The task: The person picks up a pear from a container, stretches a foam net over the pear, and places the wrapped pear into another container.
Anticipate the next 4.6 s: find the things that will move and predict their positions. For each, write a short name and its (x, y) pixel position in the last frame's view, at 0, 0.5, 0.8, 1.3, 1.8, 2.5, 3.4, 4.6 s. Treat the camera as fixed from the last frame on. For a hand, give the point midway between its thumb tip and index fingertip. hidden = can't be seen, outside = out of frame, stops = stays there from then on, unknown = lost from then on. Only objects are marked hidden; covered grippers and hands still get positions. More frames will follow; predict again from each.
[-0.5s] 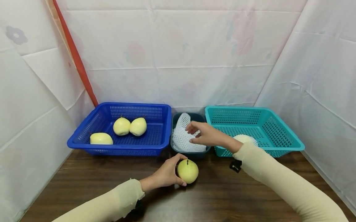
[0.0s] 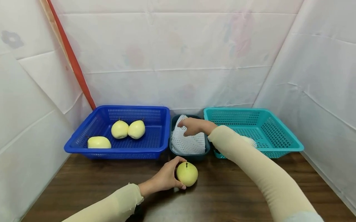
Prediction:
white foam net: (185, 142) (186, 142) (186, 141) (189, 139) (191, 138) (195, 138) (198, 145) (183, 148)
left hand: (182, 175) (182, 176) (182, 176) (182, 176) (182, 176) (182, 176) (176, 145) (184, 149)
right hand: (175, 131) (175, 134) (175, 137) (178, 133) (185, 127) (196, 128) (204, 139) (189, 143)

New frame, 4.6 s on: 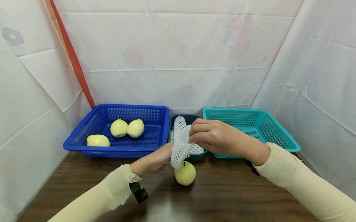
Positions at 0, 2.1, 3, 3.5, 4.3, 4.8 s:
white foam net: (182, 147) (180, 140) (186, 146) (185, 159) (185, 166) (185, 169)
right hand: (188, 143) (184, 136) (184, 142) (182, 152) (186, 158) (187, 161)

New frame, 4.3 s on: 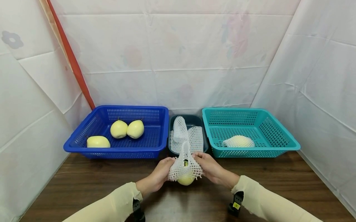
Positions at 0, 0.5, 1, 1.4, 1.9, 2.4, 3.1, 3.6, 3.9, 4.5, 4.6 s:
yellow pear: (185, 174) (185, 174) (185, 174) (185, 174) (184, 169) (181, 163) (182, 162) (181, 161) (181, 158) (183, 162) (183, 161)
white foam net: (185, 166) (185, 169) (186, 170) (185, 170) (184, 165) (181, 160) (181, 158) (179, 157) (181, 157) (183, 160) (183, 160)
left hand: (173, 161) (171, 164) (171, 166) (172, 168) (170, 162) (169, 153) (171, 155) (170, 150) (170, 148) (170, 155) (170, 156)
right hand: (186, 158) (187, 161) (188, 164) (189, 167) (187, 164) (186, 160) (187, 156) (189, 158) (190, 158) (186, 157) (186, 157)

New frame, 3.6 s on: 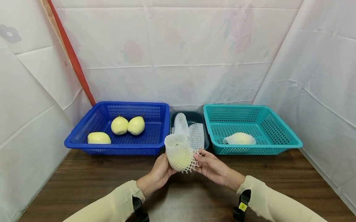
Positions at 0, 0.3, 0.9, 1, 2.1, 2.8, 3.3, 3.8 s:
yellow pear: (181, 158) (182, 155) (183, 159) (183, 158) (187, 157) (200, 134) (225, 109) (227, 107)
white foam net: (180, 154) (182, 154) (183, 158) (183, 157) (187, 156) (200, 132) (222, 107) (225, 106)
left hand: (171, 148) (171, 145) (171, 152) (171, 153) (174, 153) (176, 149) (157, 134) (155, 140)
right hand: (190, 155) (190, 156) (187, 155) (187, 154) (181, 157) (195, 133) (218, 110) (223, 107)

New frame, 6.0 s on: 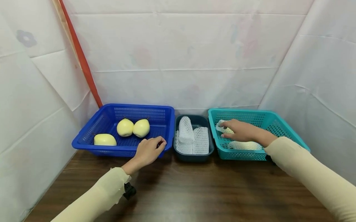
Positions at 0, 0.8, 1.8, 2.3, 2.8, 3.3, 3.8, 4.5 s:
yellow pear: (105, 141) (105, 141) (105, 141) (109, 140) (108, 137) (113, 132) (133, 127) (173, 139)
left hand: (161, 145) (161, 144) (101, 132) (103, 137) (107, 137) (112, 128) (134, 124) (176, 140)
right hand: (216, 132) (215, 149) (217, 153) (217, 153) (216, 152) (216, 152) (215, 144) (186, 139)

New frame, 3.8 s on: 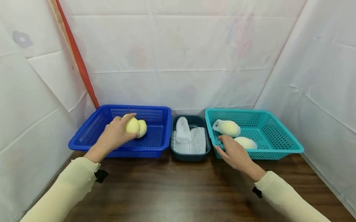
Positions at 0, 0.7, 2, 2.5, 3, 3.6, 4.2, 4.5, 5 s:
yellow pear: (130, 127) (170, 138) (187, 157) (188, 167) (188, 171) stops
left hand: (132, 124) (172, 140) (184, 159) (183, 170) (183, 174) stops
right hand: (211, 144) (183, 138) (186, 157) (185, 168) (184, 173) (184, 173) (189, 144) (183, 134) (176, 130)

